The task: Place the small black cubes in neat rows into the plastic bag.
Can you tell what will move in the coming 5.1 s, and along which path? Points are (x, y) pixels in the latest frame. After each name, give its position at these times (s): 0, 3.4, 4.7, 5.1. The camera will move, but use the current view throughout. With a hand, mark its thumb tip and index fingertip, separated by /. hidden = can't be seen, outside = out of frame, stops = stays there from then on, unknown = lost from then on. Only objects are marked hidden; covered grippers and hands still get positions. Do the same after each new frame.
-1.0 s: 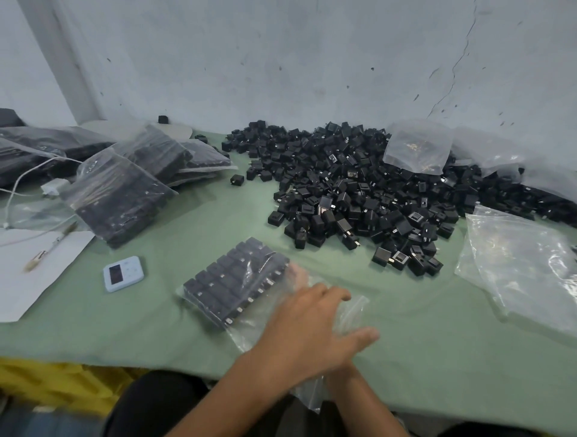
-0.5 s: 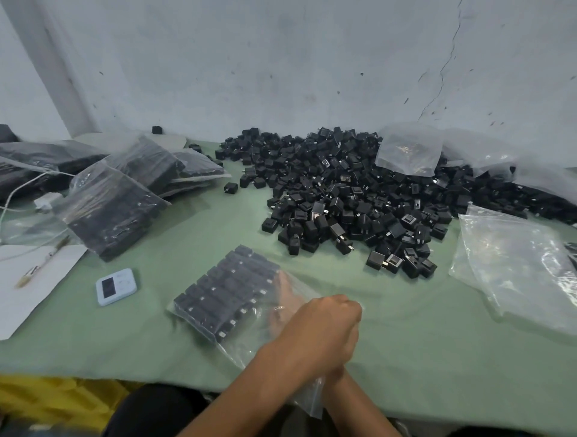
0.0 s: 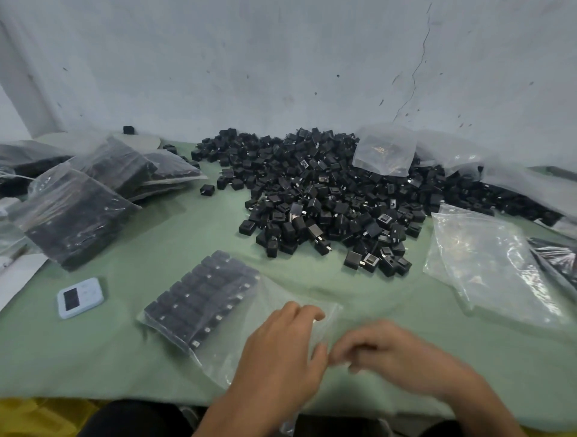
clear zip bag with rows of black cubes: (233, 324) (248, 314) (247, 319) (247, 321)
small black cube charger: (352, 259) (217, 339) (212, 343) (212, 343)
small black cube charger: (371, 262) (371, 262) (378, 292) (378, 295)
left hand: (329, 335)/(329, 301) (208, 321)/(182, 293) stops
right hand: (350, 359)/(332, 369) (231, 342)/(231, 336) (381, 305)/(375, 292) (371, 303)/(364, 293)

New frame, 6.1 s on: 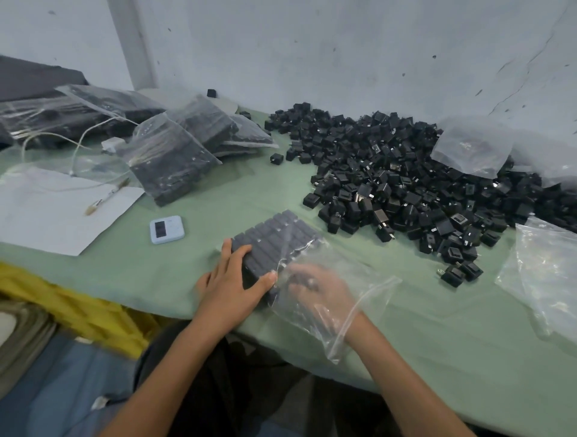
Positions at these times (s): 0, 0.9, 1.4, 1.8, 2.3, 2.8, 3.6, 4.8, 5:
small black cube charger: (299, 281) (281, 288) (278, 286) (278, 286) (278, 286) (278, 286) hidden hidden hidden
small black cube charger: (453, 277) (453, 277) (453, 277) (454, 274) (438, 322) (330, 296) (293, 276) hidden hidden
left hand: (272, 274)/(250, 245) (257, 264)/(250, 245) (275, 270)/(246, 245) (275, 270)/(247, 246) (274, 271)/(249, 245) (275, 270)/(248, 245) (276, 270)/(249, 246) (284, 259)/(242, 225) (284, 258)/(243, 225)
right hand: (293, 282)/(288, 267) (287, 279)/(284, 291) (294, 315)/(286, 303) (445, 277)/(447, 264) (426, 346)/(422, 310) (327, 303)/(324, 284) (299, 279)/(291, 270) (371, 221)/(383, 215) (377, 214)/(390, 208)

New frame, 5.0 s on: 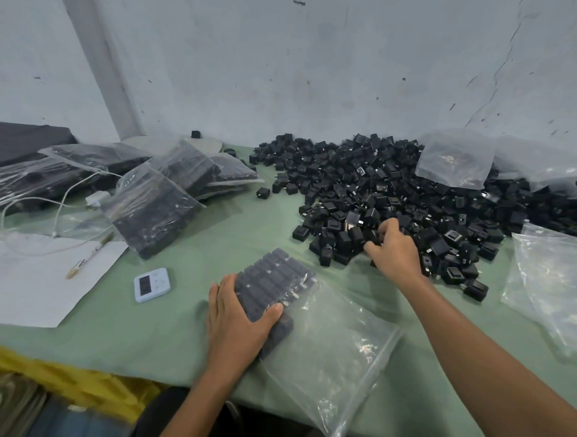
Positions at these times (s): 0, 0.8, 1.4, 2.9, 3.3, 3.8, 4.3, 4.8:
small black cube charger: (379, 240) (336, 358) (323, 314) (302, 319) hidden hidden hidden hidden
small black cube charger: (380, 262) (380, 262) (380, 262) (380, 262) (380, 262) (377, 261) (455, 336) (336, 338)
left hand: (276, 304)/(230, 272) (278, 304)/(234, 273) (278, 303)/(234, 273) (290, 294)/(252, 261) (288, 294)/(250, 262) (288, 293)/(256, 265) stops
right hand: (368, 241)/(380, 234) (344, 369)/(329, 349) (303, 312)/(306, 313) (291, 318)/(291, 317) (353, 382)/(335, 382) (374, 266)/(372, 251) (457, 341)/(442, 320) (336, 343)/(333, 326)

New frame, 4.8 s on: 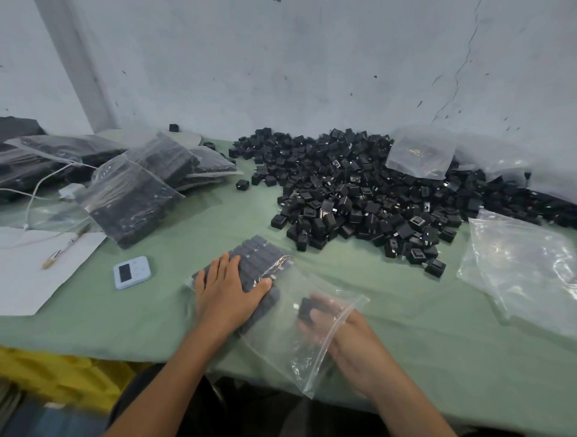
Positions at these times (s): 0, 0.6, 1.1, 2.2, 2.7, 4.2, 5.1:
small black cube charger: (309, 311) (287, 287) (286, 290) hidden hidden hidden hidden
small black cube charger: hidden hidden hidden hidden (350, 221) (294, 283) hidden
left hand: (267, 274)/(236, 251) (267, 275)/(236, 251) (272, 270)/(239, 254) (277, 270)/(241, 245) (276, 270)/(240, 244) (278, 271)/(242, 245) (286, 262)/(245, 243)
right hand: (309, 315)/(306, 301) (286, 292)/(279, 280) (296, 297)/(291, 291) (351, 243)/(345, 236) (346, 225)/(346, 218) (304, 282)/(297, 285) (312, 337)/(299, 330)

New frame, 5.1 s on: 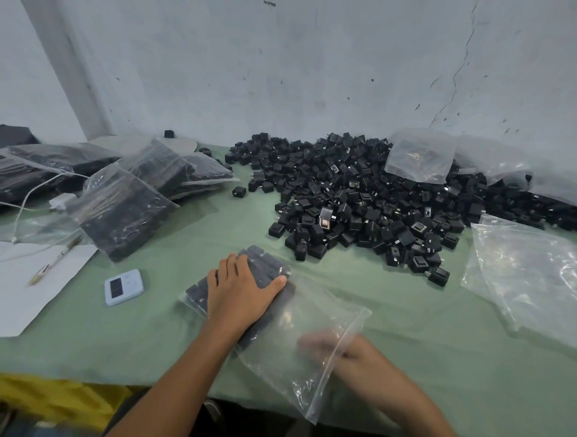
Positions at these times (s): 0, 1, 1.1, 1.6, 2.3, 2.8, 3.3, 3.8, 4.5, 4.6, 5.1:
small black cube charger: hidden (362, 263) (385, 280) (411, 324) (309, 322) (304, 291) (305, 287) (297, 290) (292, 294) (291, 294) hidden
right hand: (313, 355)/(298, 348) (353, 265)/(367, 262) (377, 286)/(388, 275) (420, 324)/(405, 312) (308, 318)/(304, 304) (298, 296)/(303, 282) (303, 296)/(314, 287) (288, 292)/(302, 274) (278, 301)/(294, 284) (273, 303)/(290, 282) (294, 289)/(297, 275)

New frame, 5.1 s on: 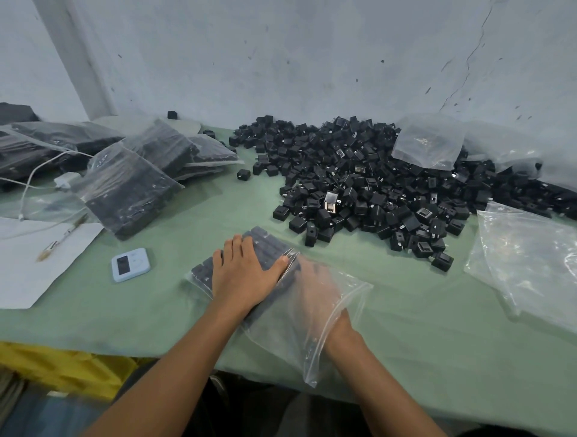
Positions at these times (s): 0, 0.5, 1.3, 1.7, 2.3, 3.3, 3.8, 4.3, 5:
small black cube charger: (442, 262) (442, 262) (442, 262) (442, 262) (442, 262) (399, 352) (324, 346) (258, 320) (259, 314)
left hand: (288, 254)/(247, 235) (287, 255)/(247, 235) (282, 247)/(248, 236) (342, 305)/(346, 294) (375, 349)/(360, 296) (296, 244)/(283, 229) (313, 394)/(311, 357) (307, 373)/(307, 370) (313, 375)/(312, 371)
right hand: (298, 270)/(302, 257) (299, 260)/(302, 272) (305, 274)/(289, 277) unknown

